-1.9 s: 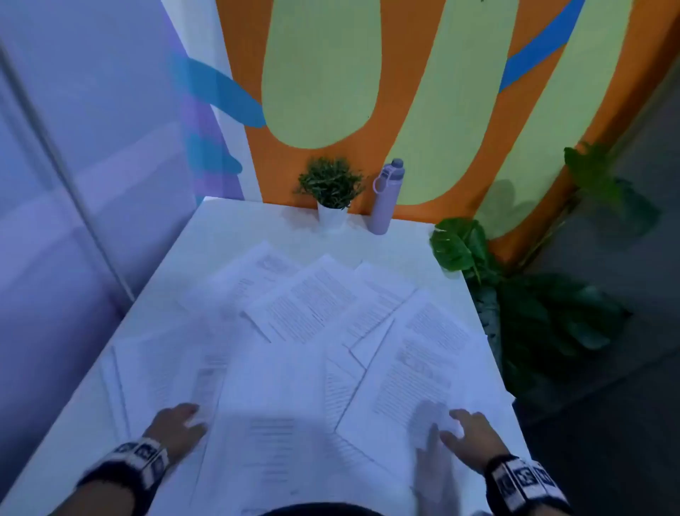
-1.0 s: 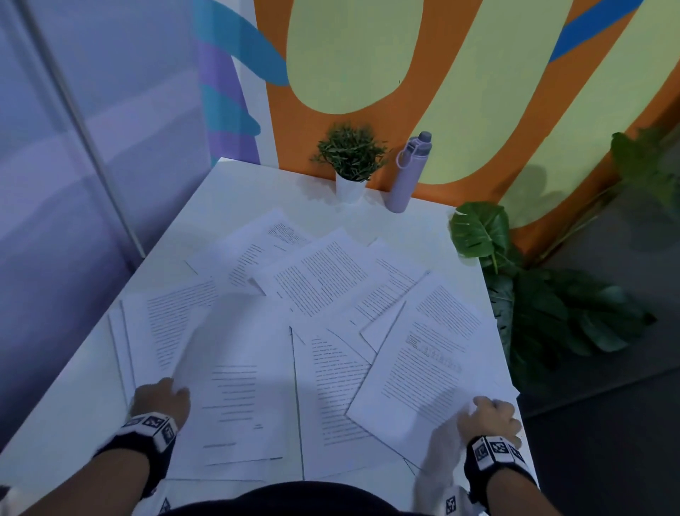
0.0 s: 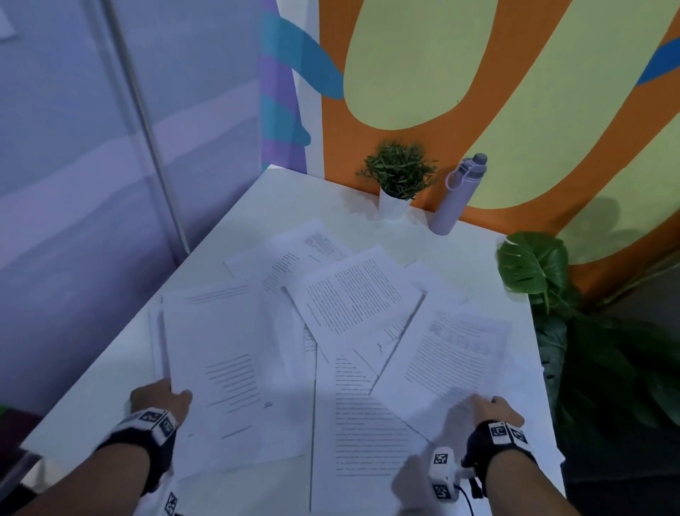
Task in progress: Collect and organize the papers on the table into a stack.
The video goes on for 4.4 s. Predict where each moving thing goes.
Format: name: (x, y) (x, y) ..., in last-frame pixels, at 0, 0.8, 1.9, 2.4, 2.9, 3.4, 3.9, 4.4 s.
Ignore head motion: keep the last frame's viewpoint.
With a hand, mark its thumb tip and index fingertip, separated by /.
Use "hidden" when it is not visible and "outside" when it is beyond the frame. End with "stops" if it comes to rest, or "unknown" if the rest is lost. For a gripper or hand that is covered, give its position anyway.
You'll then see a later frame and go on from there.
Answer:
first stack of printed papers: (444, 367) (417, 398) (395, 385) (400, 414) (440, 369) (326, 419) (300, 417) (289, 347)
left hand: (189, 391)/(178, 398) (150, 398)/(151, 385) (104, 313)/(113, 320) (115, 286)/(120, 283) (188, 337)/(186, 333) (239, 420)/(237, 386) (260, 422)/(247, 376) (236, 377)/(235, 328)
right hand: (478, 400)/(479, 411) (464, 430)/(472, 435) (440, 403)/(445, 416) (453, 434)/(465, 447) (470, 400)/(475, 416) (407, 447)/(399, 426) (359, 442)/(354, 424) (366, 378)/(395, 374)

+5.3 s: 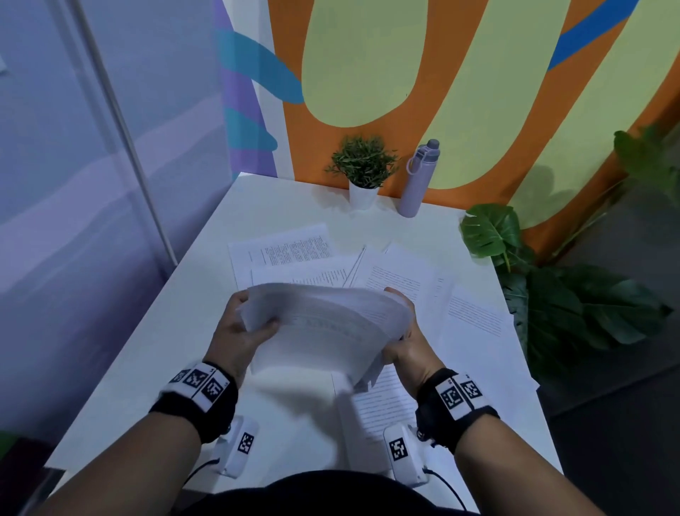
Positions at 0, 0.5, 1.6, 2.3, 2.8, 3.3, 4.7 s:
first stack of printed papers: (324, 330) (327, 328) (323, 325) (324, 319) (308, 303) (328, 289) (310, 297)
left hand: (281, 325)/(268, 295) (283, 336)/(273, 303) (279, 303)/(281, 287) (289, 333)/(278, 310) (273, 303)/(268, 287) (288, 312)/(284, 297) (267, 306)/(269, 294)
right hand: (381, 353)/(381, 294) (375, 355)/(374, 308) (396, 311)/(373, 280) (366, 343)/(367, 302) (353, 325)/(352, 311) (385, 289)/(376, 293) (382, 285)/(368, 283)

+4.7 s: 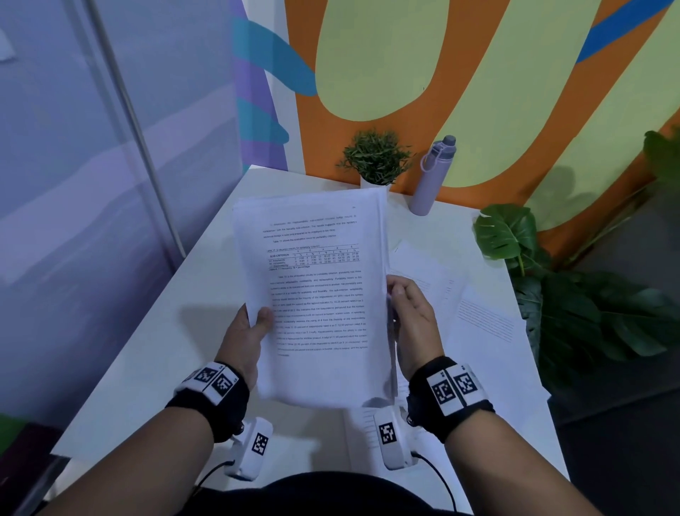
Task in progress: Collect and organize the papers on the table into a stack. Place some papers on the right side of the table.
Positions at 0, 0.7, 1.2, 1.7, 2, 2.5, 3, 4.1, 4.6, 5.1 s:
first stack of printed papers: (317, 298) (327, 300) (337, 314) (279, 316) (259, 325) (235, 335) (343, 339) (479, 377) stops
second stack of printed papers: (446, 303) (446, 303) (446, 303) (397, 302) (376, 294) (320, 289) (258, 298) (305, 327) (310, 337) (333, 349)
left hand: (273, 305)/(275, 292) (276, 300)/(280, 298) (286, 312)/(290, 304) (229, 338)/(230, 330) (210, 351)/(211, 341) (192, 362)/(195, 350) (301, 343)/(301, 323) (294, 454)/(300, 393) (253, 421)/(218, 381) (238, 366)/(224, 346)
right hand: (391, 288)/(377, 285) (383, 290)/(388, 308) (393, 298)/(398, 311) (410, 355)/(426, 336) (387, 375)/(389, 349) (324, 362)/(315, 341) (382, 350)/(378, 337) (376, 347)/(376, 350) (365, 344)/(364, 343) (423, 364)/(418, 374)

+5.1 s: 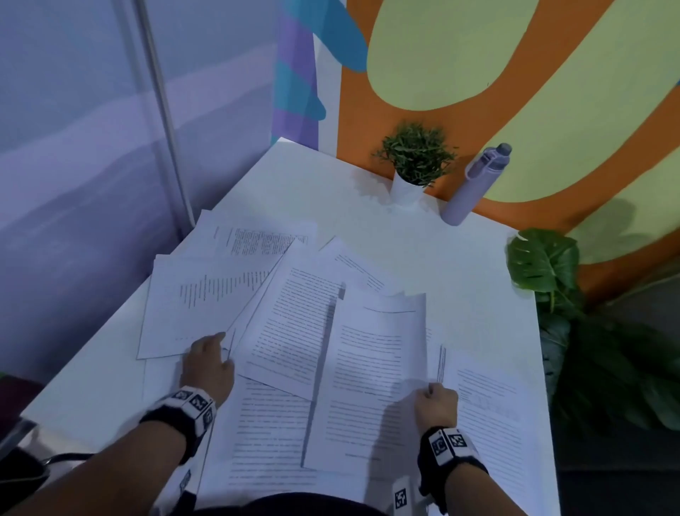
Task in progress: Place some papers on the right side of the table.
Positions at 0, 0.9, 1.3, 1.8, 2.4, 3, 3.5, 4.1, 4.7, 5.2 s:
second stack of printed papers: (335, 362) (311, 374) (310, 368) (329, 327) (324, 328) (379, 331) (328, 405) (311, 377) (288, 375) (331, 384)
left hand: (230, 360)/(218, 334) (216, 392)/(207, 364) (219, 351)/(213, 361) (215, 323)/(215, 320) (272, 357)/(261, 332) (189, 327)/(177, 318) (200, 365)/(201, 361) (148, 350)/(137, 339) (181, 392)/(165, 356) (126, 337)/(116, 320)
right hand: (428, 394)/(420, 404) (404, 379)/(401, 382) (401, 381)/(399, 380) (431, 337)/(431, 346) (376, 344)/(382, 324) (424, 361)/(424, 351) (405, 418)/(419, 408) (394, 377)/(389, 368) (372, 365)/(390, 347) (401, 382)/(398, 391)

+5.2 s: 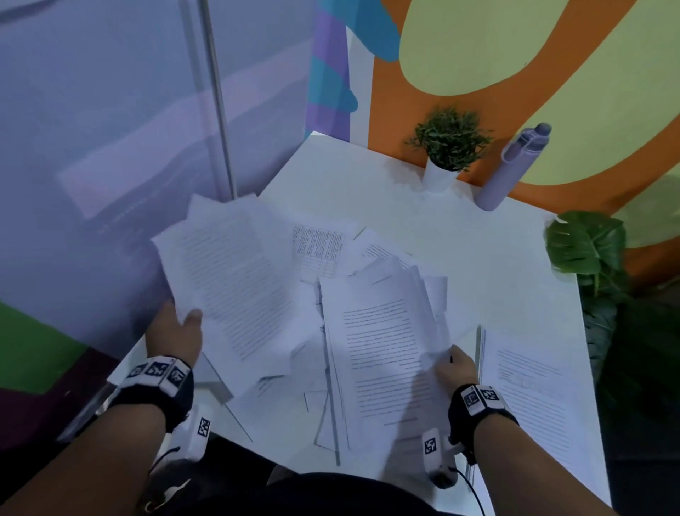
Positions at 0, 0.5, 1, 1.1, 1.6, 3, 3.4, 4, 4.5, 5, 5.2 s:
second stack of printed papers: (377, 356) (348, 373) (383, 355) (388, 343) (353, 346) (378, 364) (384, 370) (387, 363) (386, 349) (365, 369) (356, 369)
left hand: (196, 310)/(185, 296) (292, 349)/(286, 343) (266, 351)/(251, 328) (255, 369)/(247, 332) (252, 383)/(222, 329) (291, 399)/(301, 399) (287, 355)/(291, 320) (274, 344)/(296, 317) (324, 323)/(333, 306) (284, 353)/(275, 312) (293, 357)/(286, 333)
right hand: (442, 358)/(440, 366) (416, 375)/(414, 367) (433, 362)/(428, 348) (435, 353)/(432, 340) (404, 351)/(403, 342) (433, 364)/(428, 350) (434, 361)/(432, 345) (441, 361)/(431, 347) (445, 365)/(441, 350) (427, 388)/(423, 374) (413, 381)/(414, 374)

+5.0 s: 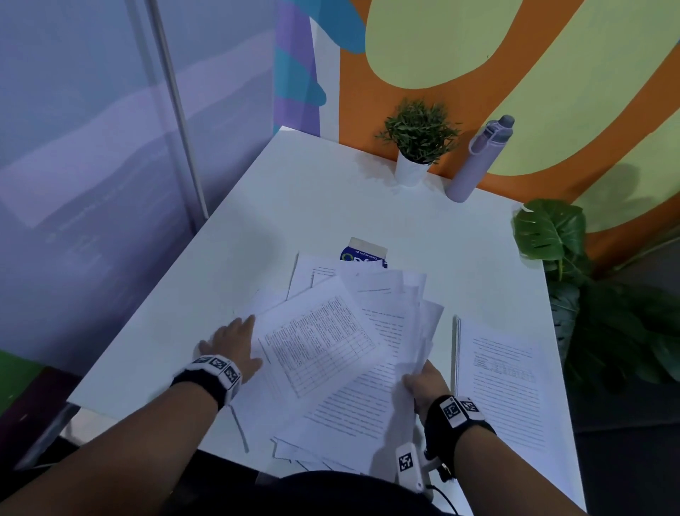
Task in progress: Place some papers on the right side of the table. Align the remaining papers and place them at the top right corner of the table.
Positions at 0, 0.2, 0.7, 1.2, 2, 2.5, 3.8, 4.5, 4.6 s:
second stack of printed papers: (345, 367) (336, 368) (370, 356) (355, 358) (325, 361) (319, 377) (321, 363) (363, 258) (363, 282)
left hand: (261, 357)/(250, 314) (271, 360)/(262, 335) (258, 363)/(245, 323) (248, 309)/(263, 289) (236, 355)/(242, 357) (245, 329)/(241, 334) (287, 353)/(277, 326) (305, 290)/(293, 280) (307, 303)/(298, 289)
right hand: (407, 381)/(403, 367) (393, 375)/(394, 368) (413, 369)/(418, 352) (395, 363)/(395, 352) (421, 356)/(426, 337) (395, 335)/(398, 331) (377, 369)/(375, 363) (409, 299)/(425, 263) (403, 310)/(417, 277)

